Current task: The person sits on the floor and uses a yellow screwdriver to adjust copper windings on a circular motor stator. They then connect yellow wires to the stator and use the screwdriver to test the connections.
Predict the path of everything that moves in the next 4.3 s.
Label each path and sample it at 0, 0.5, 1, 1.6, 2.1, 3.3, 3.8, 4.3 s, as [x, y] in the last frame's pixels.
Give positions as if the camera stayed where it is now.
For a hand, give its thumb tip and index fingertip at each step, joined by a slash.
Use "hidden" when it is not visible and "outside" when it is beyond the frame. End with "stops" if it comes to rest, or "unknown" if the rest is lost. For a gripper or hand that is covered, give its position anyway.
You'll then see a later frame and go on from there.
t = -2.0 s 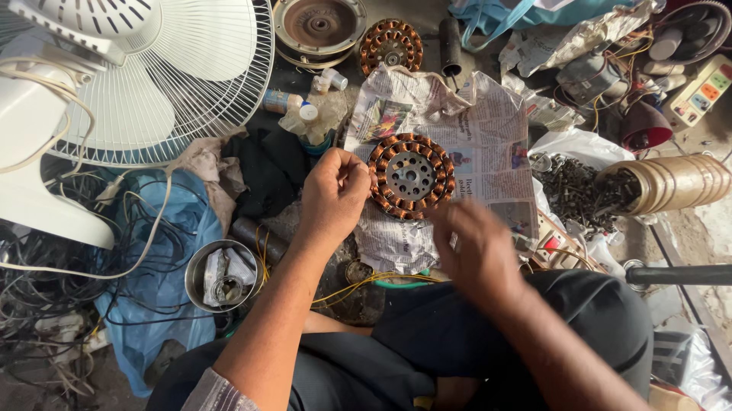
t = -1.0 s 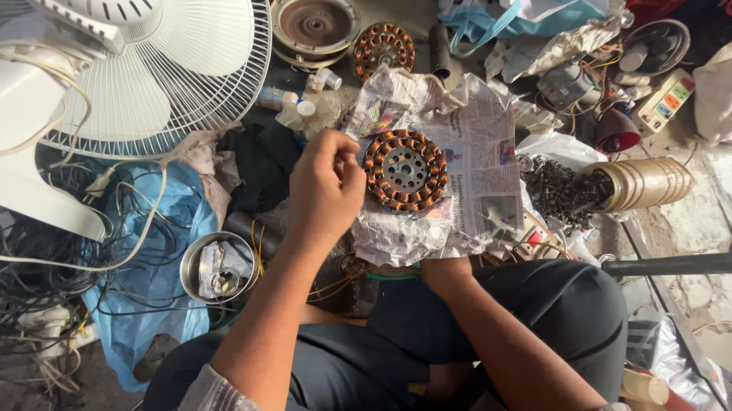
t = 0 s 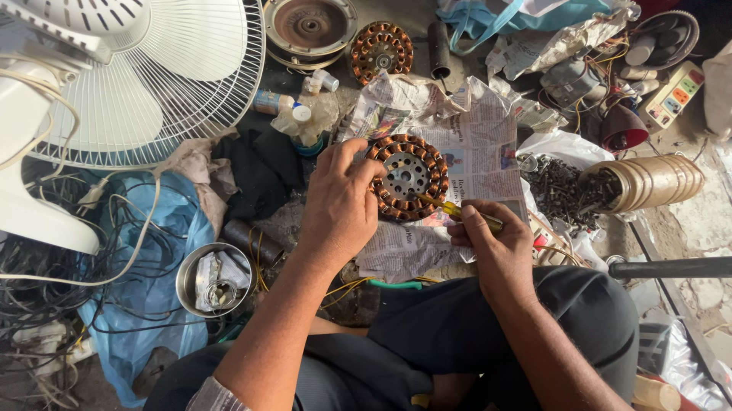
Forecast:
yellow screwdriver: [460, 212] [451, 221] [459, 220] [444, 219] [452, 212] [446, 201] stops
left hand: [365, 188]/[375, 174] [365, 191]/[371, 158] [375, 204]/[382, 156] [376, 207]/[384, 162] [370, 201]/[379, 148] [373, 187]/[382, 152] [367, 184]/[378, 161] [403, 207]/[392, 188]
right hand: [470, 211]/[463, 207] [464, 223]/[459, 217] [469, 222]/[465, 216] [456, 219]/[451, 215] [464, 211]/[461, 208] [461, 202]/[457, 196] [455, 205]/[452, 201] [457, 206]/[452, 201]

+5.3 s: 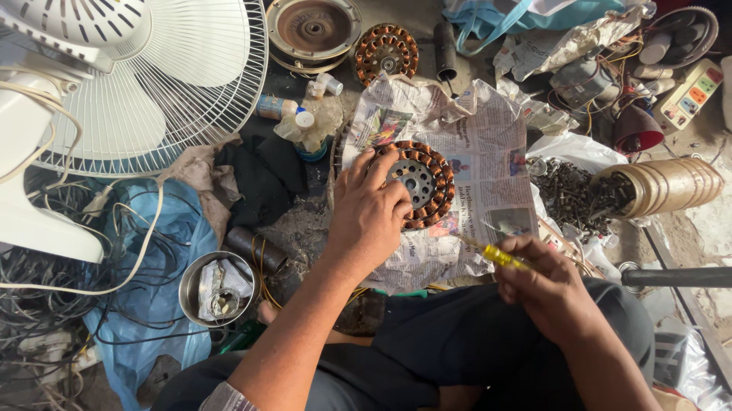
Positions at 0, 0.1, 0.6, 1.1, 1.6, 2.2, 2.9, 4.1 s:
yellow screwdriver: [496, 255] [507, 275] [486, 220] [471, 222] [467, 227] [460, 227] [474, 222] [461, 227]
left hand: [407, 204]/[401, 206] [408, 204]/[399, 201] [387, 204]/[394, 192] [392, 205]/[396, 197] [394, 205]/[401, 194] [411, 209]/[405, 200] [398, 202]/[401, 197] [414, 210]/[404, 211]
right hand: [512, 269]/[506, 255] [514, 284]/[504, 269] [498, 226]/[491, 216] [476, 227]/[471, 217] [475, 235]/[472, 223] [468, 233]/[461, 221] [484, 231]/[478, 217] [469, 233]/[461, 224]

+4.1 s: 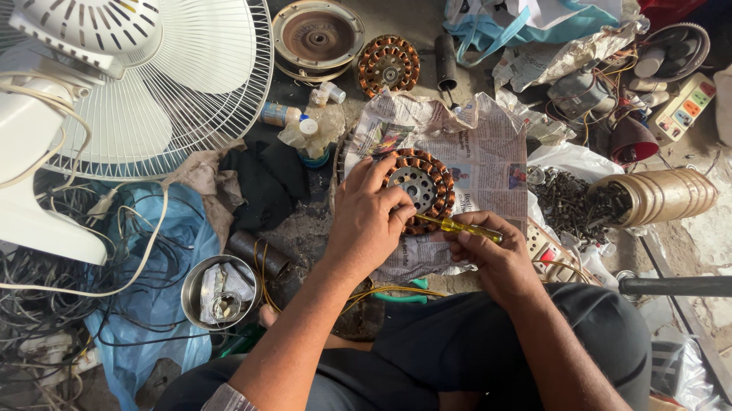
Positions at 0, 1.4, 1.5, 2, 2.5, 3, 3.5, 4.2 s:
yellow screwdriver: [459, 227] [426, 337] [426, 334] [426, 334] [426, 334] [445, 326] [487, 269] [470, 248]
left hand: [413, 210]/[403, 211] [387, 215]/[382, 195] [387, 210]/[380, 204] [369, 196]/[364, 198] [337, 169]/[339, 171] [369, 222]/[360, 211] [399, 236]/[354, 212] [379, 233]/[357, 209]
right hand: [467, 233]/[459, 224] [415, 350]/[409, 345] [417, 344]/[411, 344] [414, 352]/[408, 340] [414, 353]/[410, 342] [428, 330]/[415, 338] [440, 262]/[447, 261] [423, 242]/[433, 240]

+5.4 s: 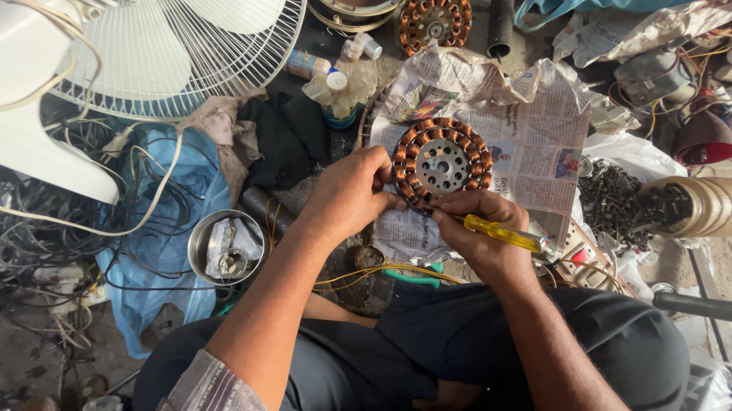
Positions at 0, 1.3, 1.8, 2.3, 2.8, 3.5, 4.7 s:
yellow screwdriver: [492, 229] [491, 228] [485, 225] [529, 198] [526, 194] [477, 192] [474, 186]
left hand: [403, 205]/[382, 178] [400, 205]/[379, 177] [400, 207]/[379, 176] [397, 181]/[401, 157] [428, 181]/[410, 177] [387, 192]/[378, 158] [390, 193]/[378, 157]
right hand: [440, 219]/[446, 214] [438, 217]/[446, 213] [437, 199]/[442, 195] [482, 173]/[490, 172] [474, 175]/[481, 171] [423, 188]/[429, 180] [423, 186]/[428, 176]

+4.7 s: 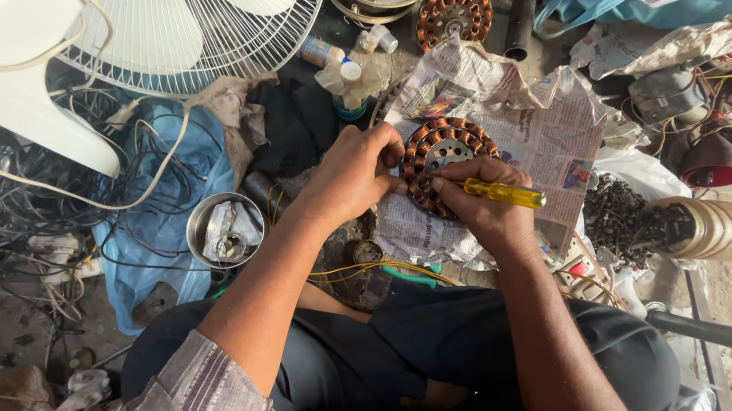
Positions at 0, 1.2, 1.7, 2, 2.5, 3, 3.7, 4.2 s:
yellow screwdriver: [489, 190] outside outside outside [648, 316] [586, 192] [627, 250] [586, 168]
copper-wound motor stator: [451, 167] [461, 190] stops
crumpled newspaper sheet: [514, 144] [514, 144] [514, 144] [514, 144] [514, 144] [530, 255] [554, 243] [504, 136]
left hand: [404, 190]/[395, 153] [272, 286]/[263, 271] unknown
right hand: [438, 186]/[444, 176] outside outside/[530, 395] [535, 408]/[539, 380] [625, 322]/[601, 319] [542, 202]/[547, 218] [587, 252]/[585, 258] [544, 182]/[546, 172]

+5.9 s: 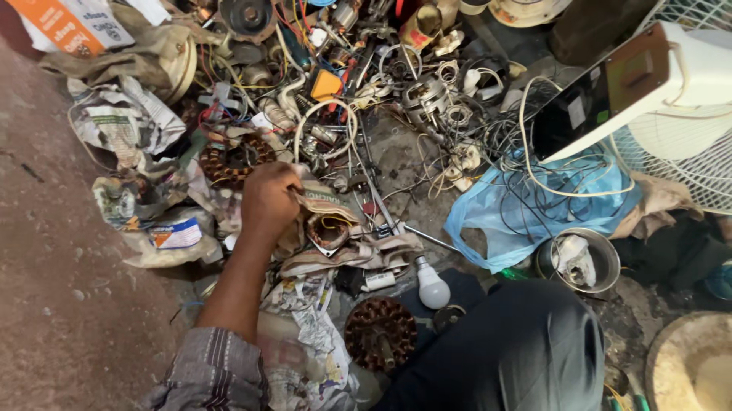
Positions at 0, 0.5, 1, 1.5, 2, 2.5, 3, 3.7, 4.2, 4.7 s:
left hand: [298, 190]/[304, 190] [374, 198]/[364, 198] [476, 266]/[471, 257] [483, 242]/[481, 238] outside outside outside outside outside outside

